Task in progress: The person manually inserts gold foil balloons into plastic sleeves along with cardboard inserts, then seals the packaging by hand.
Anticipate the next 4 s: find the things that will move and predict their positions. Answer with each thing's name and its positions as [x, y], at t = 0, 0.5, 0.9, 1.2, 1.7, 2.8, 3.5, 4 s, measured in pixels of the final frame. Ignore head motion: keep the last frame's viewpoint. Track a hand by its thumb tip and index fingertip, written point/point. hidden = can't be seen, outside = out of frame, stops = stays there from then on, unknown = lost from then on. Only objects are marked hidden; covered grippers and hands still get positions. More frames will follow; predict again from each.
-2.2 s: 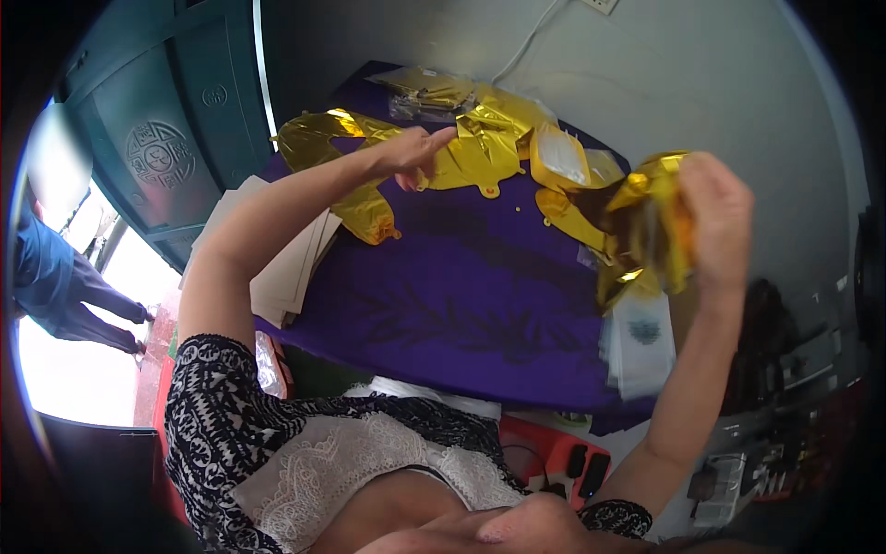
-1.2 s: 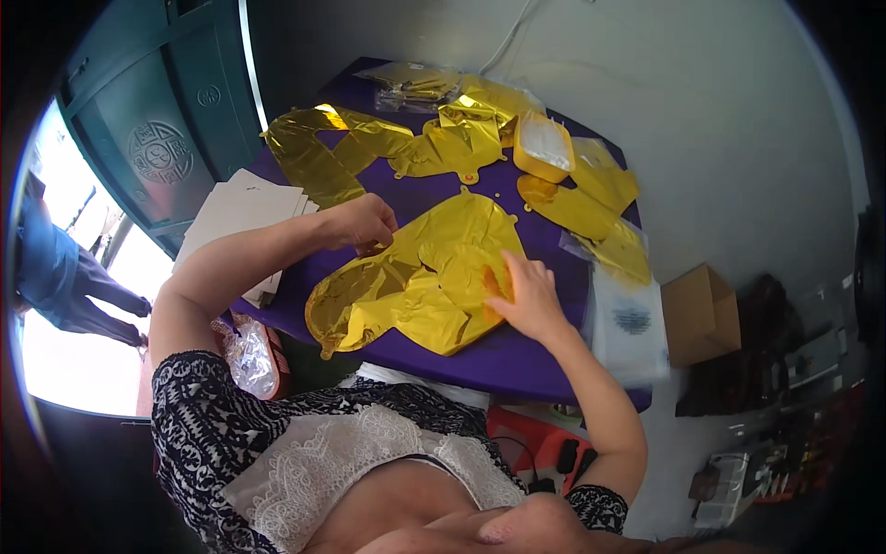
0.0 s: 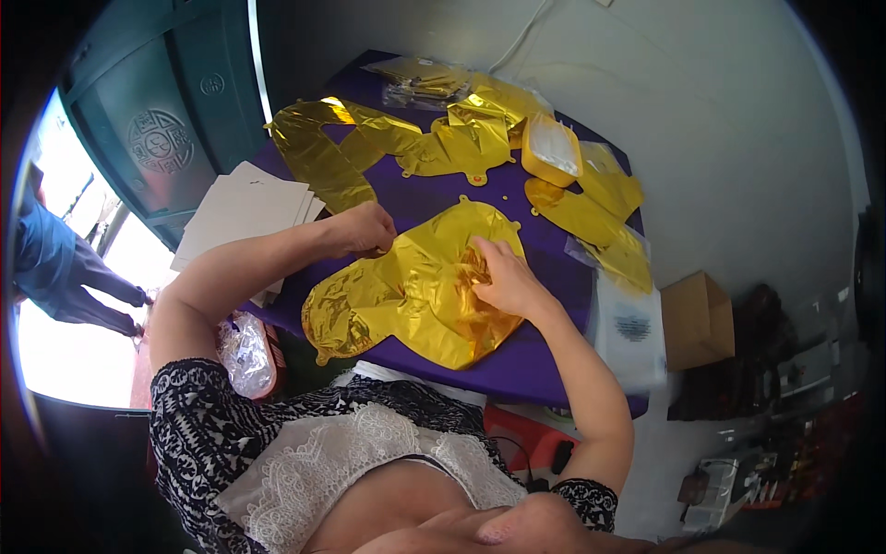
stack of gold foil letter A balloons: [339, 150] [339, 150] [339, 150] [339, 150] [346, 149] [328, 134] [352, 149] [352, 149]
gold foil letter balloon: [464, 141] [464, 141] [464, 141] [464, 141] [464, 141] [471, 134] [474, 123] [530, 136]
left hand: [386, 248]/[390, 249] [385, 244]/[388, 247] [393, 211]/[389, 198] [363, 131]/[376, 111] [367, 110]/[366, 106] [394, 127]/[398, 129] [438, 140]/[439, 139] [416, 129]/[415, 127]
right hand: [480, 284]/[477, 244] [584, 333]/[588, 329] [582, 312]/[572, 307] [495, 266]/[485, 244] [480, 241]/[468, 226] [445, 158]/[449, 164] [463, 150]/[465, 153] [567, 125]/[568, 129]

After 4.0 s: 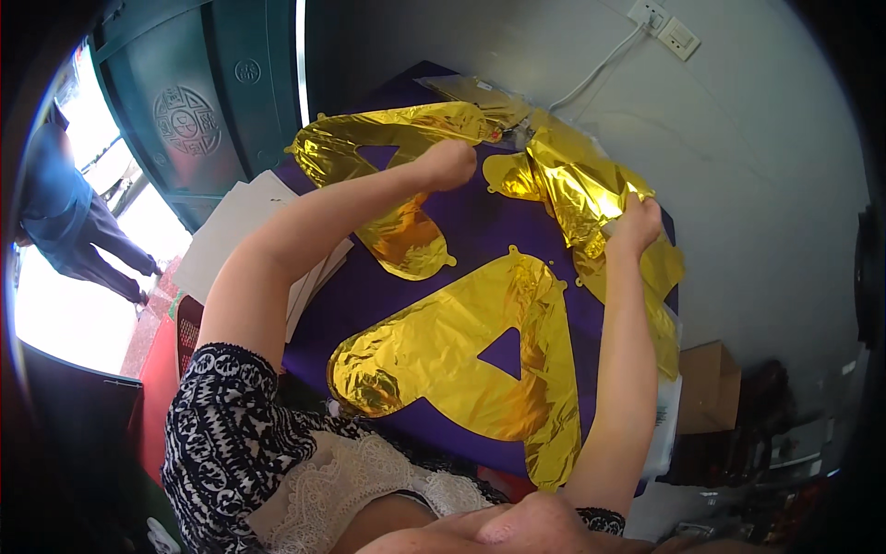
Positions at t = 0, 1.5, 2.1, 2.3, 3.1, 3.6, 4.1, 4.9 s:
gold foil letter balloon: [588, 194] [652, 227] [654, 249] [651, 240] [653, 274] [689, 263] [651, 219] [476, 339]
stack of gold foil letter balloons: [533, 166] [537, 175] [403, 169] [369, 160] [356, 136] [498, 30] [437, 263] [432, 274]
left hand: [469, 164]/[468, 160] [497, 172]/[489, 161] [382, 136]/[389, 122] [357, 118]/[370, 107] [331, 39]/[329, 46] outside [389, 296]/[397, 303] [391, 318]/[405, 335]
right hand: [631, 191]/[630, 194] [756, 228]/[757, 216] [755, 233]/[756, 221] [752, 219]/[752, 209] [751, 271]/[748, 266] [790, 214]/[789, 201] [681, 189]/[671, 163] [429, 374]/[425, 363]

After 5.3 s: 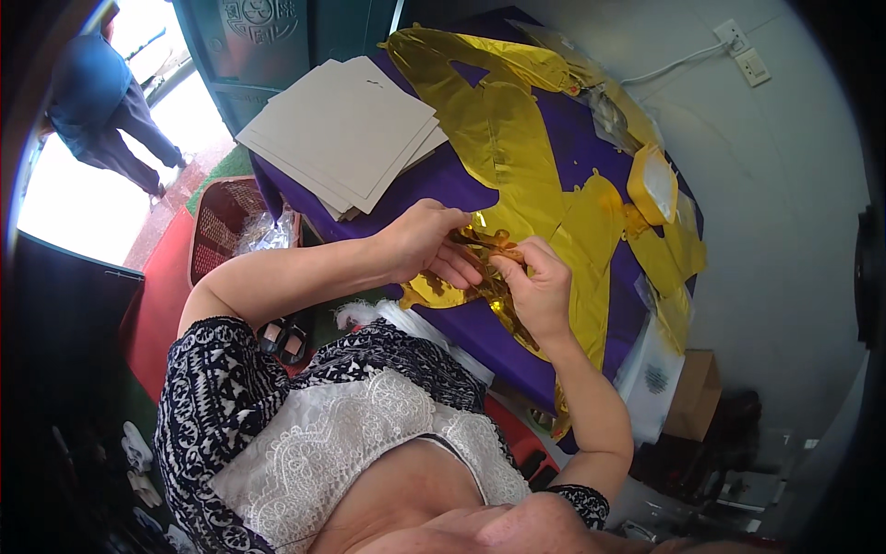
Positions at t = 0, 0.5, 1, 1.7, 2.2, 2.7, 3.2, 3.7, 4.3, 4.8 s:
gold foil letter balloon: [568, 249] [531, 269] [515, 265] [505, 264] [492, 255] [556, 255] [581, 262] [596, 308] [586, 301] [586, 305]
stack of gold foil letter balloons: [519, 180] [520, 170] [521, 172] [520, 168] [521, 164] [525, 167] [525, 167] [514, 211] [519, 210] [570, 157]
left hand: [469, 214]/[474, 237] [463, 222]/[460, 210] [455, 243]/[464, 232] [452, 242]/[464, 227] [455, 236]/[463, 225] [465, 203]/[447, 204] [509, 140]/[493, 137] [490, 112]/[484, 92] [499, 108]/[494, 93] [612, 61]/[600, 58]
right hand: [497, 258]/[504, 258] [493, 250]/[506, 252] [511, 234]/[502, 251] [513, 248]/[522, 239] [493, 261]/[503, 259] [573, 260]/[572, 242] [566, 279]/[571, 251] [650, 356]/[666, 339] [593, 376]/[610, 360] [589, 381]/[602, 367]

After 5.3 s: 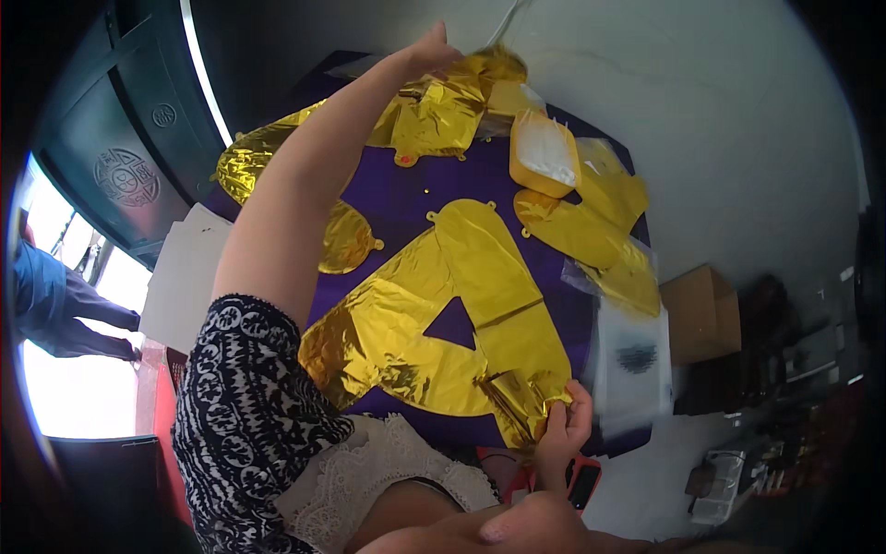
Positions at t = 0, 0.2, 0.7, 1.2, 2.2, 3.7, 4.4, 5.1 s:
gold foil letter balloon: [509, 319] [511, 320] [488, 371] [425, 371] [412, 356] [422, 343] [419, 347] [420, 356]
left hand: [463, 59]/[461, 52] [457, 89]/[444, 82] [415, 326]/[420, 393] [358, 389]/[362, 392] [324, 375]/[337, 374] [485, 285]/[471, 238] [488, 295]/[480, 244] [484, 298]/[477, 245]
right hand: [558, 404]/[565, 382] [563, 396]/[572, 373] [477, 444]/[477, 438] [486, 434]/[491, 410] [508, 363]/[496, 342] [501, 308]/[501, 278] [528, 297]/[529, 266] [478, 396]/[471, 373]

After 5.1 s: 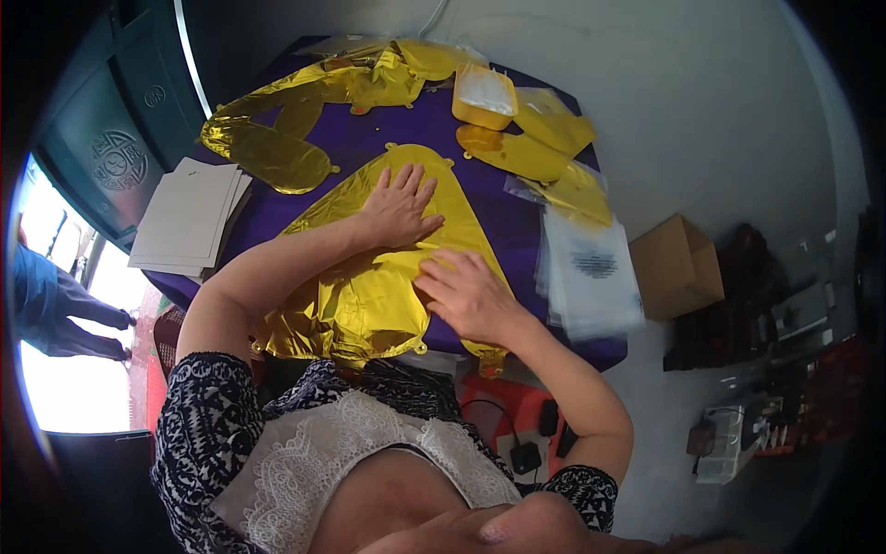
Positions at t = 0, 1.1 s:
left hand: [439, 221]/[429, 177] [461, 158]/[443, 157]
right hand: [434, 303]/[424, 277] [486, 163]/[489, 164]

